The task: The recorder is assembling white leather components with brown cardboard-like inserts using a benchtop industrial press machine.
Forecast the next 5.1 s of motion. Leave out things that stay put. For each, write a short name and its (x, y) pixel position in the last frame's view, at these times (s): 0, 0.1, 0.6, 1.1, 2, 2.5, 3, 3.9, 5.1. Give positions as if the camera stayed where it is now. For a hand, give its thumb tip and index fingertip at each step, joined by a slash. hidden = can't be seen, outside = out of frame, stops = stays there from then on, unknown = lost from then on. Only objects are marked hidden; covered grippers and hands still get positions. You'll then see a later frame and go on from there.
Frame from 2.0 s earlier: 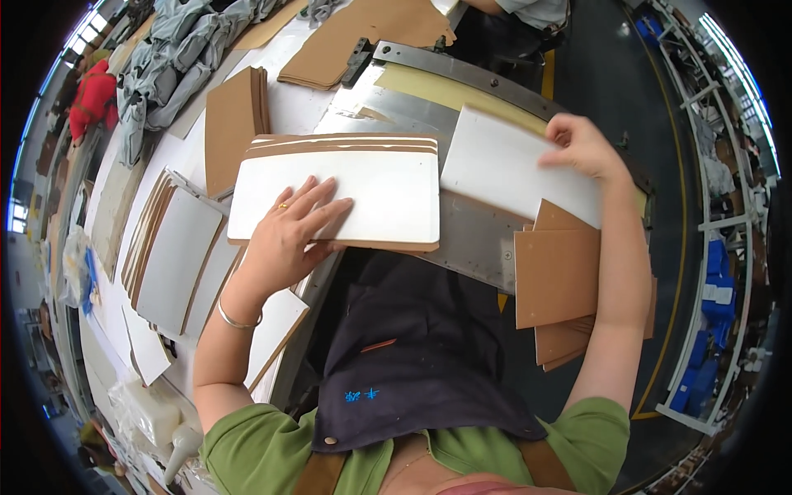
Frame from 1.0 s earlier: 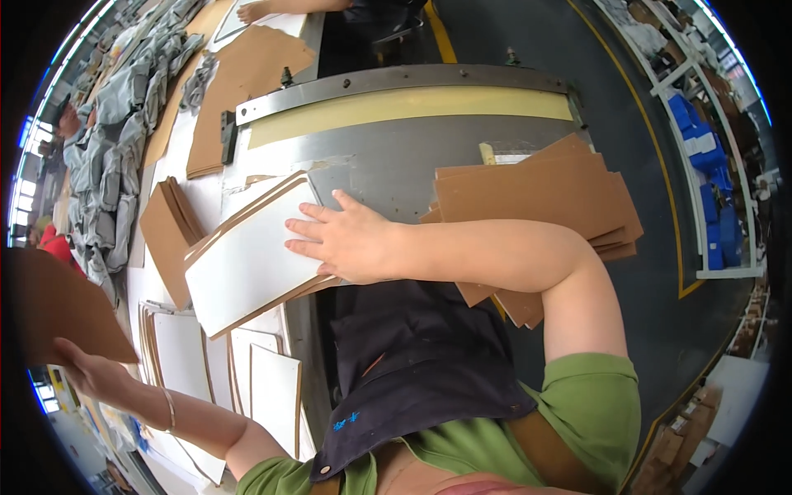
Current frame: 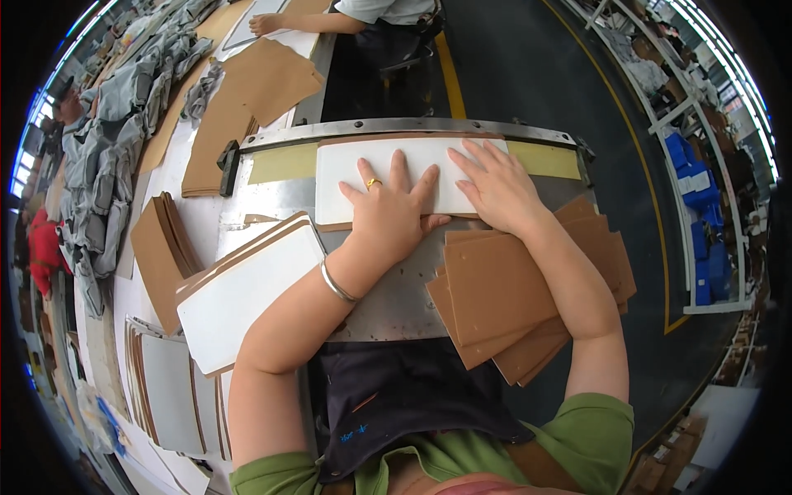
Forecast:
white leather panel with brown backing: (412, 182) (413, 182) (412, 181) (436, 186) (435, 179) (432, 178) (435, 195) (515, 290) (522, 284)
white leather panel with brown backing: (252, 292) (252, 292) (252, 292) (252, 292) (252, 292) (252, 292) (261, 297) (147, 230) (416, 170)
left hand: (443, 219)/(433, 169) (444, 218)/(433, 169) (445, 217)/(436, 167) (441, 217)/(470, 196) (429, 221)/(421, 189) (433, 209)/(431, 166) (321, 318)/(309, 250) (129, 308)/(129, 292) (411, 190)/(416, 157)
right hand: (460, 183)/(455, 152) (461, 183)/(455, 153) (464, 178)/(455, 150) (445, 147)/(455, 150) (478, 202)/(473, 170) (471, 188)/(462, 158) (458, 195)/(456, 150) (465, 298)/(452, 267) (394, 348)/(384, 320)

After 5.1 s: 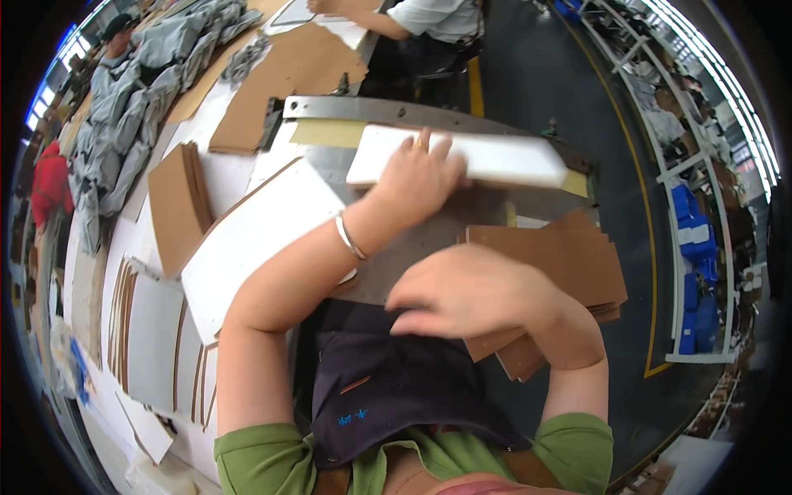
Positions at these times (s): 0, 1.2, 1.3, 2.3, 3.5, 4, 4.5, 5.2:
white leather panel with brown backing: (455, 161) (467, 189) (480, 155) (460, 175) (463, 188) (486, 82) (542, 274) (532, 282)
white leather panel with brown backing: (262, 245) (262, 245) (262, 245) (262, 245) (270, 237) (273, 225) (206, 144) (443, 171)
left hand: (447, 178)/(458, 150) (475, 230)/(488, 190) (486, 218)/(499, 169) (454, 207)/(470, 183) (290, 325)/(277, 259) (272, 272)/(268, 233) (182, 218)/(181, 182) (451, 207)/(459, 174)
right hand: (411, 313)/(404, 288) (478, 160)/(486, 147) (499, 143)/(504, 135) (492, 195)/(498, 161) (479, 191)/(469, 146) (554, 134)/(557, 123) (542, 314)/(544, 293) (489, 192)/(489, 164)

